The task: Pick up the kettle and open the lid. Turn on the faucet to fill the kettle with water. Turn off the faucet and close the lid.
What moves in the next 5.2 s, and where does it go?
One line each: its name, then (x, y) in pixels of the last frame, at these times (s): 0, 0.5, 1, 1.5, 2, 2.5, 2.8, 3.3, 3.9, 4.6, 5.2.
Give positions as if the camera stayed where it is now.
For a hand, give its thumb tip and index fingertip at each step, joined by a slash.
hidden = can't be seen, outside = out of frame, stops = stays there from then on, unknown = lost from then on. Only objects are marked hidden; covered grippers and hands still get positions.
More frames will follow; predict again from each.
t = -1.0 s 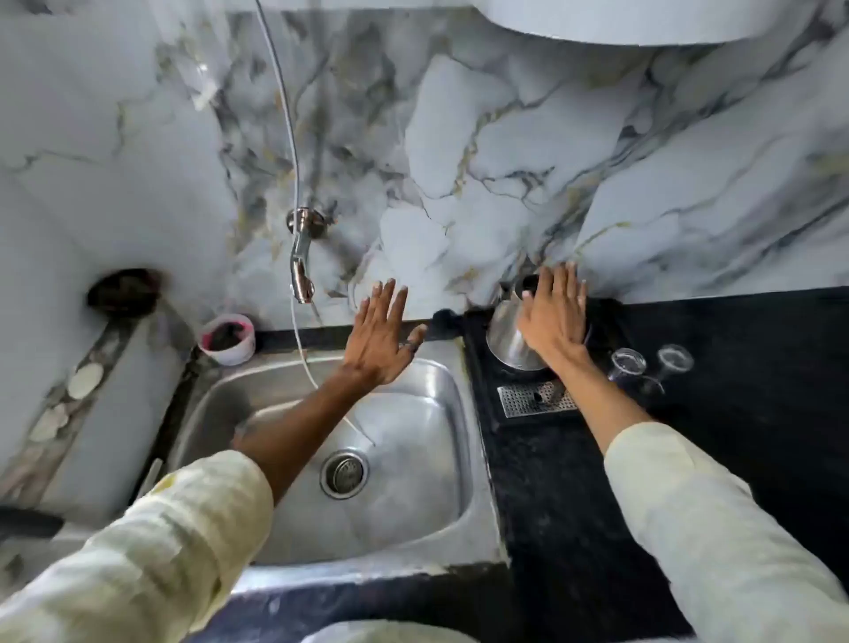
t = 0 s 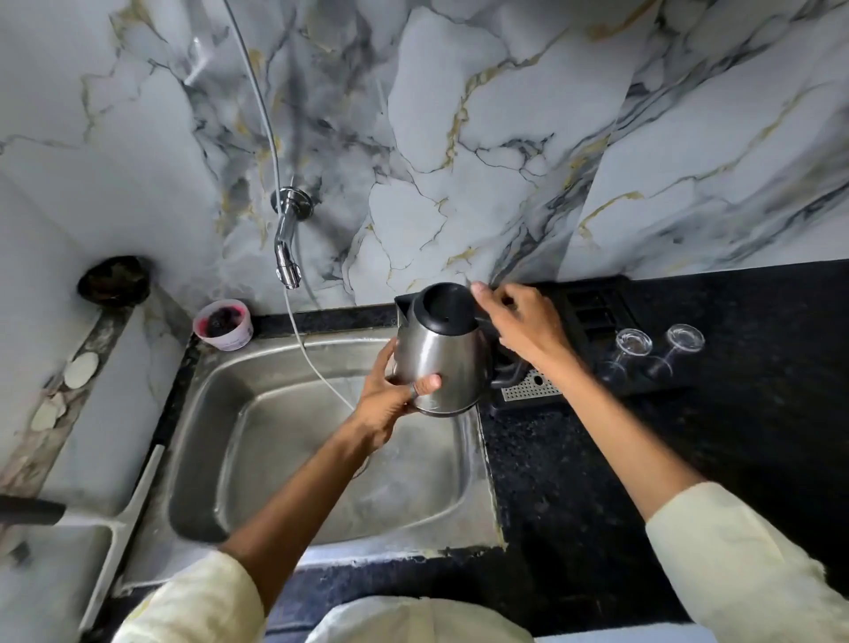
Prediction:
stainless steel kettle with black lid and handle: (444, 353) (355, 366) (351, 373) (319, 346) (306, 335) (306, 333) (308, 331) (307, 325) (306, 321) (303, 314) (325, 386)
chrome faucet: (285, 245) (285, 245) (285, 245) (288, 225) (289, 238) (289, 238) (289, 238) (289, 238) (293, 235) (294, 231) (298, 240)
left hand: (445, 382)/(411, 337) (346, 399)/(323, 343) (292, 286)/(274, 286) (313, 265)/(303, 260) (276, 310)/(282, 268) (278, 304)/(288, 264) (278, 303)/(289, 263) (280, 307)/(287, 265) (306, 274)/(296, 267) (310, 263)/(280, 266) (309, 428)/(309, 369)
right hand: (474, 283)/(496, 318) (394, 320)/(382, 314) (384, 393)/(375, 341) (344, 356)/(335, 308) (331, 368)/(326, 325) (326, 369)/(324, 334) (326, 368)/(325, 333) (325, 362)/(323, 326) (322, 351)/(326, 309) (323, 339)/(319, 297) (350, 403)/(336, 351)

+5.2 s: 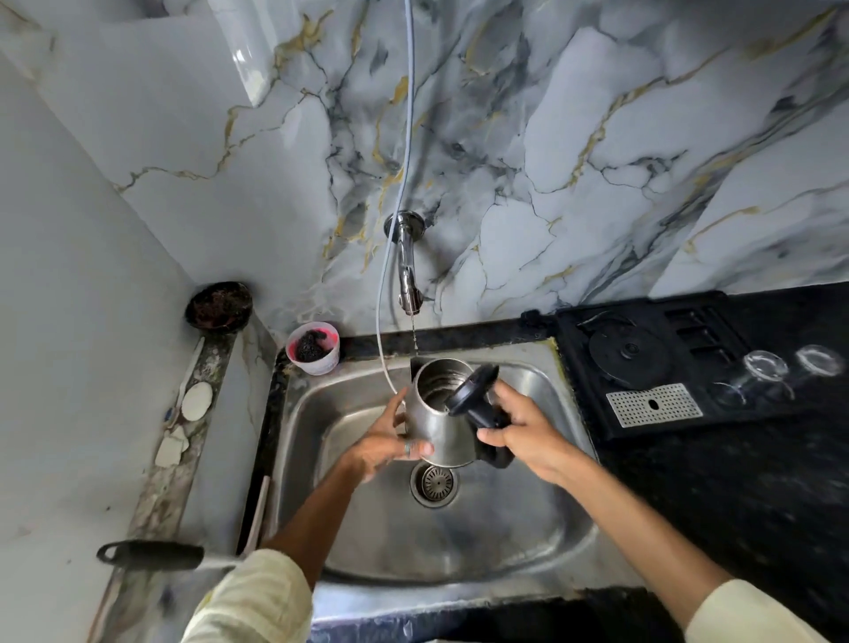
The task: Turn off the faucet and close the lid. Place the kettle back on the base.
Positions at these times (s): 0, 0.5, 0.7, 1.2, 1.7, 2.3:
stainless steel kettle with black lid and handle: (444, 416) (504, 438) (524, 431) (641, 343) (667, 331) (654, 322)
left hand: (432, 462)/(413, 396) (490, 481)/(469, 406) (515, 471)/(487, 398) (581, 354)/(546, 312) (596, 360)/(570, 321) (615, 354)/(587, 313)
right hand: (479, 436)/(465, 381) (540, 462)/(520, 380) (571, 447)/(543, 371) (666, 335)/(696, 288) (700, 343)/(719, 296) (676, 328)/(691, 289)

